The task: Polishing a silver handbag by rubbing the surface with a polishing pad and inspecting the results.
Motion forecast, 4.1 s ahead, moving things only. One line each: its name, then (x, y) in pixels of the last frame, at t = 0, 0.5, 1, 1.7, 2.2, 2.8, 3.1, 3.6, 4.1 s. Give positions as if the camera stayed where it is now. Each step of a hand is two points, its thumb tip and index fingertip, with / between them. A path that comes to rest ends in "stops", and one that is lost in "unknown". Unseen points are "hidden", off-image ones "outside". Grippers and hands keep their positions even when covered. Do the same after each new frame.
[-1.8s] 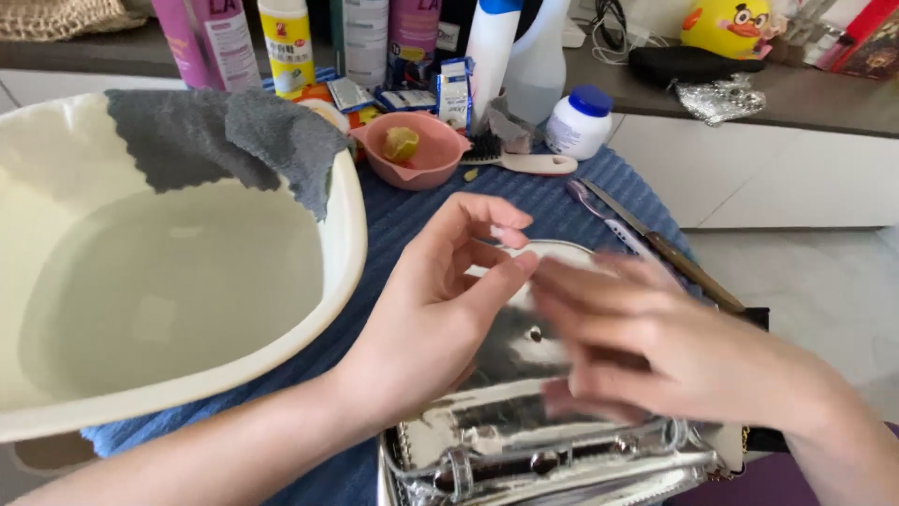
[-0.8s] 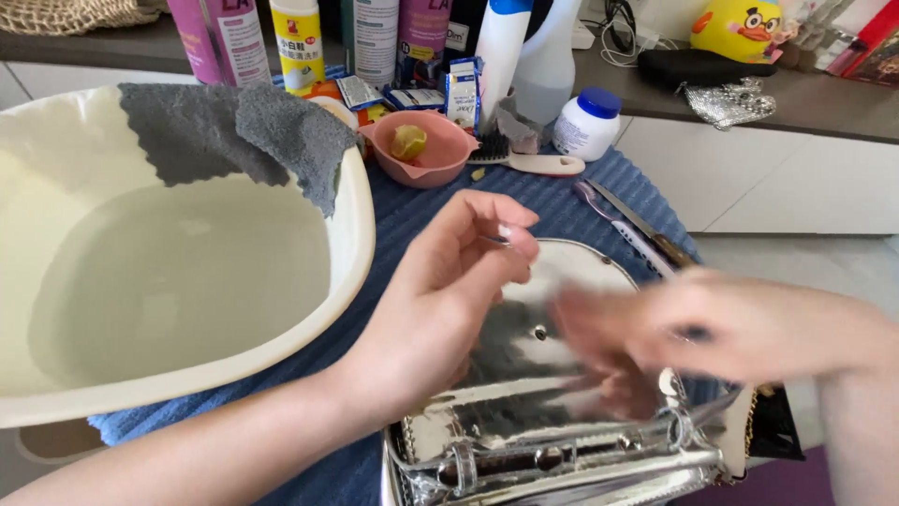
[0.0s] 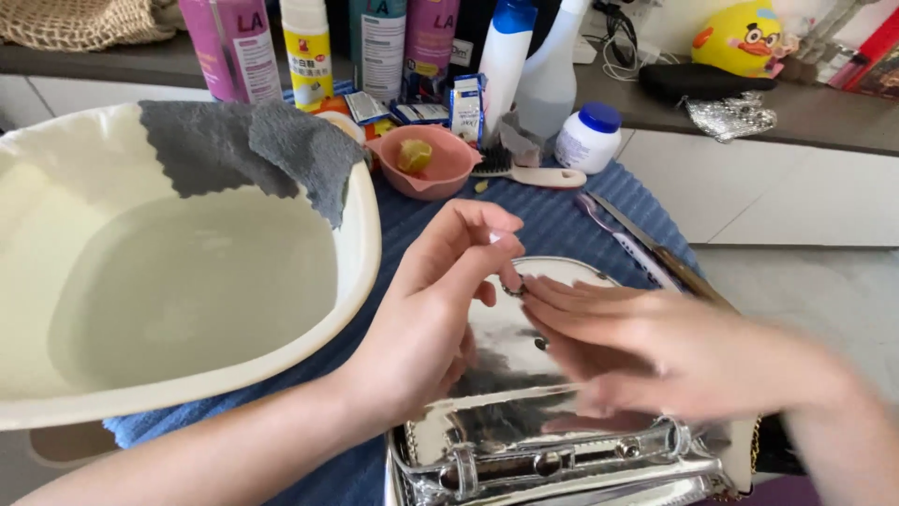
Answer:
silver metallic handbag: (548, 399) (549, 400) (549, 405) (551, 405) (550, 399) (558, 394) (570, 395) (557, 385) (545, 398)
left hand: (504, 247)/(509, 237) (502, 238)/(511, 237) (510, 249)/(519, 239) (500, 239)/(510, 241) (503, 241)/(516, 237) (518, 244)/(520, 246) (518, 236)/(519, 243) (507, 240)/(517, 240) (520, 257)/(532, 251)
right hand: (575, 396)/(522, 304) (517, 315)/(526, 324) (551, 504)/(475, 409) (556, 356)/(511, 265) (578, 405)/(558, 289) (605, 414)/(536, 360) (697, 491)/(523, 406) (521, 338)/(484, 259) (516, 315)/(511, 311)

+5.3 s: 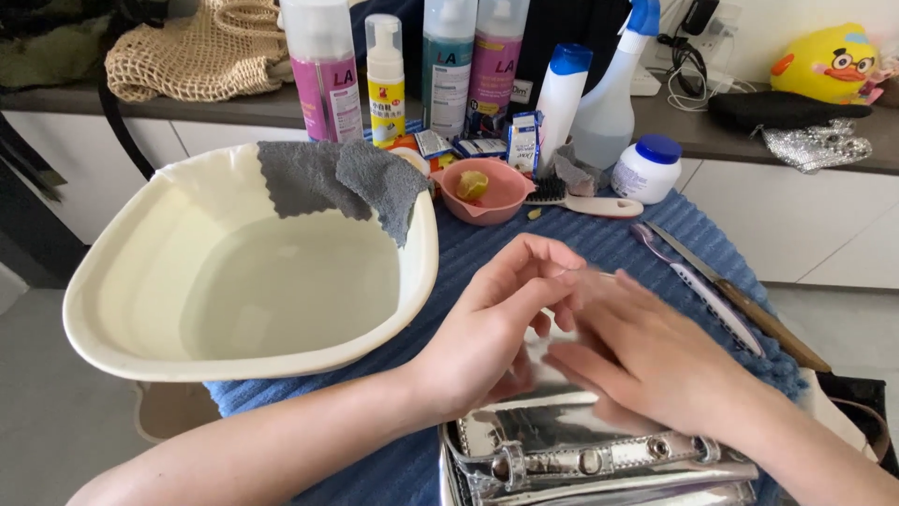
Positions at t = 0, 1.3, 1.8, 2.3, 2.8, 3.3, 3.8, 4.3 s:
left hand: (565, 274)/(576, 272) (564, 283)/(574, 273) (529, 252)/(540, 243) (530, 255)/(544, 246) (534, 259)/(541, 249) stops
right hand: (549, 342)/(559, 335) (584, 397)/(599, 382) (623, 318)/(584, 275) (580, 273)/(542, 318) (697, 413)/(617, 390) (599, 414)/(598, 370) (584, 493)/(552, 367) (645, 392)/(621, 366)

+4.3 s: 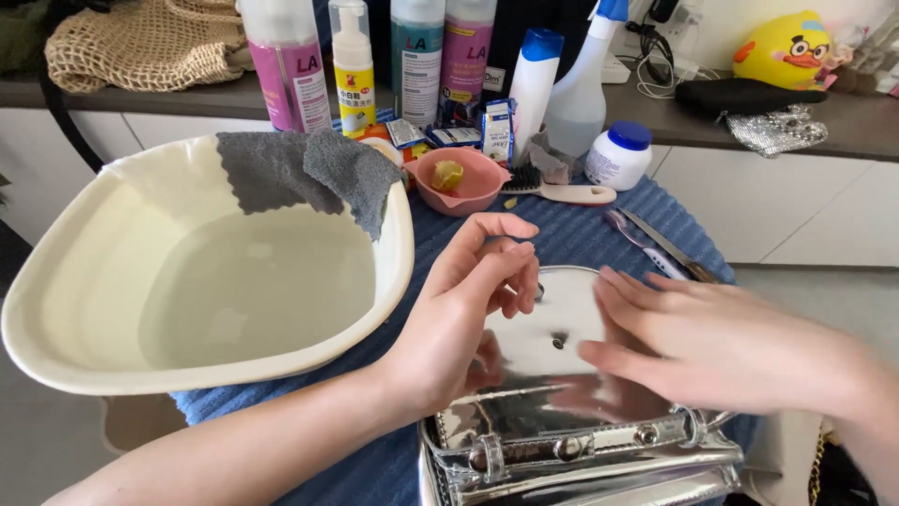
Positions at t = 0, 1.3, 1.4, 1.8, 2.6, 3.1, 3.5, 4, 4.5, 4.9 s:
left hand: (518, 248)/(528, 238) (525, 255)/(534, 247) (529, 254)/(537, 246) (494, 229)/(500, 217) (494, 228)/(503, 224) (493, 236)/(506, 224) (491, 241)/(505, 224) (508, 244)/(520, 231) (602, 314)/(602, 306) (561, 255)/(541, 264)
right hand: (626, 374)/(602, 349) (606, 419)/(523, 372) (571, 420)/(492, 386) (499, 400)/(459, 315) (517, 332)/(528, 319) (584, 434)/(521, 414) (544, 418)/(494, 348) (567, 407)/(532, 323) (624, 285)/(645, 359) (640, 297)/(643, 365)

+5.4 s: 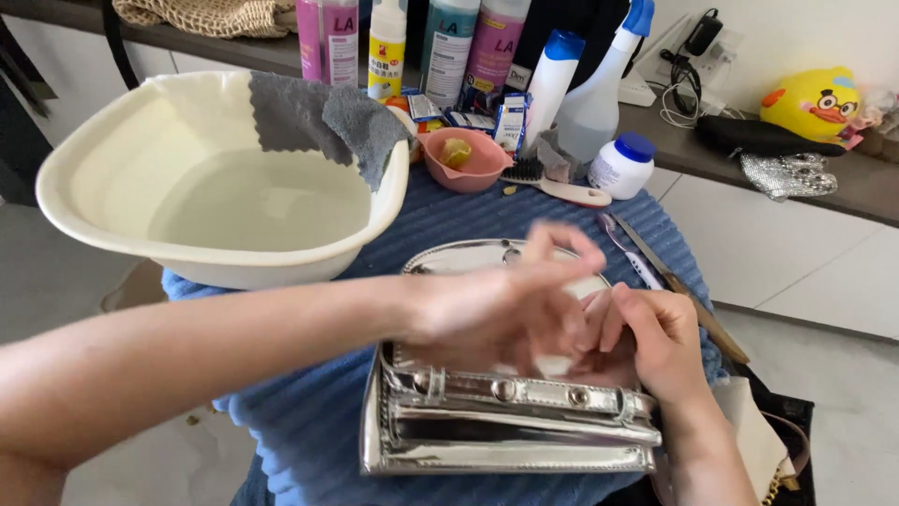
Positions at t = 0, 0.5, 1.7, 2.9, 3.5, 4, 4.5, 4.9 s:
silver metallic handbag: (511, 360) (513, 365) (517, 368) (519, 341) (516, 341) (519, 327) (517, 325) (514, 320)
left hand: (595, 259)/(592, 258) (563, 240)/(552, 275) (562, 189)/(554, 288) (499, 153)/(504, 175) (493, 157)/(500, 179) (496, 170)/(502, 193) (473, 170)/(490, 182) (467, 168)/(487, 180)
right hand: (616, 288)/(608, 352) (623, 292)/(613, 359) (627, 307)/(614, 366) (583, 233)/(579, 314) (569, 206)/(559, 276) (532, 164)/(528, 224) (556, 185)/(549, 247) (554, 156)/(537, 209)

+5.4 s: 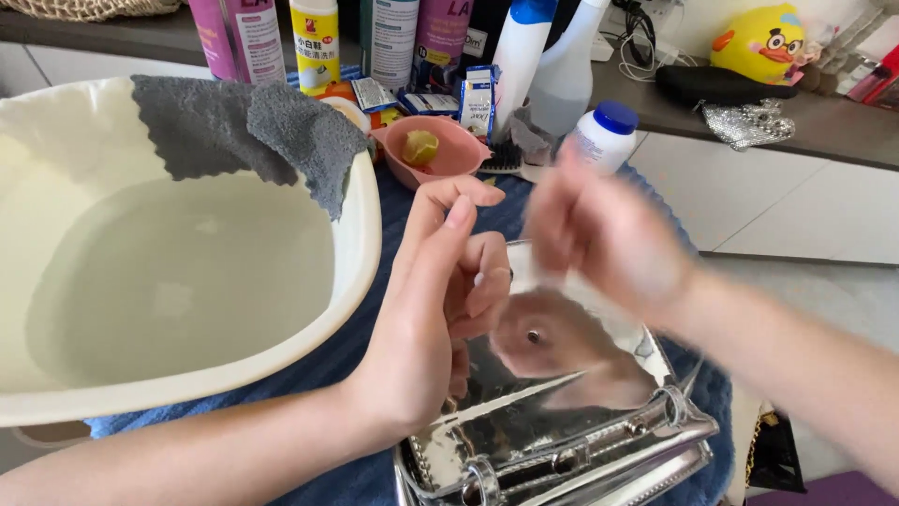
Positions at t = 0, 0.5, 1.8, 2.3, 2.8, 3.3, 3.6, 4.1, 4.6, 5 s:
silver metallic handbag: (548, 388) (548, 390) (558, 404) (557, 406) (572, 414) (571, 421) (576, 419) (588, 429) (572, 415) (568, 425)
left hand: (465, 211)/(492, 216) (498, 246)/(521, 242) (556, 409)/(593, 334) (508, 352)/(555, 305) (561, 449)/(606, 383) (554, 493)/(602, 419) outside/(606, 443) outside outside outside
right hand: (568, 148)/(549, 234) (586, 156)/(487, 171) (534, 213)/(423, 292) (526, 227)/(433, 272) (541, 258)/(446, 308) (569, 226)/(495, 277) (546, 259)/(518, 314) (465, 277)/(451, 345) (452, 239)/(477, 360) (431, 222)/(450, 288)

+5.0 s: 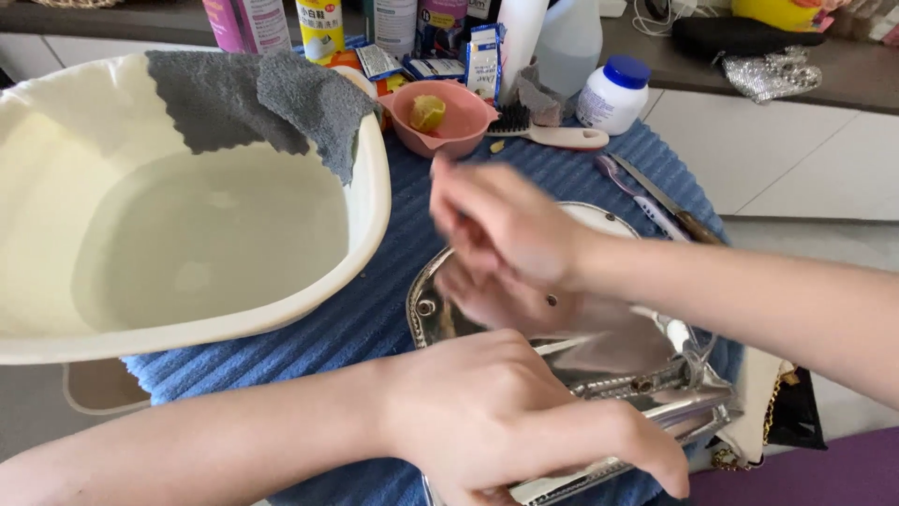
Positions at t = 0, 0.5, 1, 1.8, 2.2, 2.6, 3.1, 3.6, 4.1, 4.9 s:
silver metallic handbag: (567, 354) (565, 349) (557, 346) (554, 344) (550, 340) (567, 354) (562, 357) (560, 362) (561, 358) (552, 351)
left hand: outside/(667, 466) (537, 493)/(664, 456) (576, 478)/(662, 445) (566, 503)/(666, 446) (557, 454)/(664, 444) (564, 468)/(656, 448) (569, 463)/(656, 448) (569, 476)/(659, 453) (587, 493)/(646, 465) (590, 498)/(649, 465)
right hand: (435, 174)/(455, 238) (431, 146)/(436, 211) (512, 177)/(509, 245) (489, 93)/(463, 138) (488, 217)/(539, 218) (521, 194)/(571, 230) (461, 175)/(443, 171) (479, 173)/(468, 165) (441, 273)/(428, 183) (515, 170)/(512, 134)

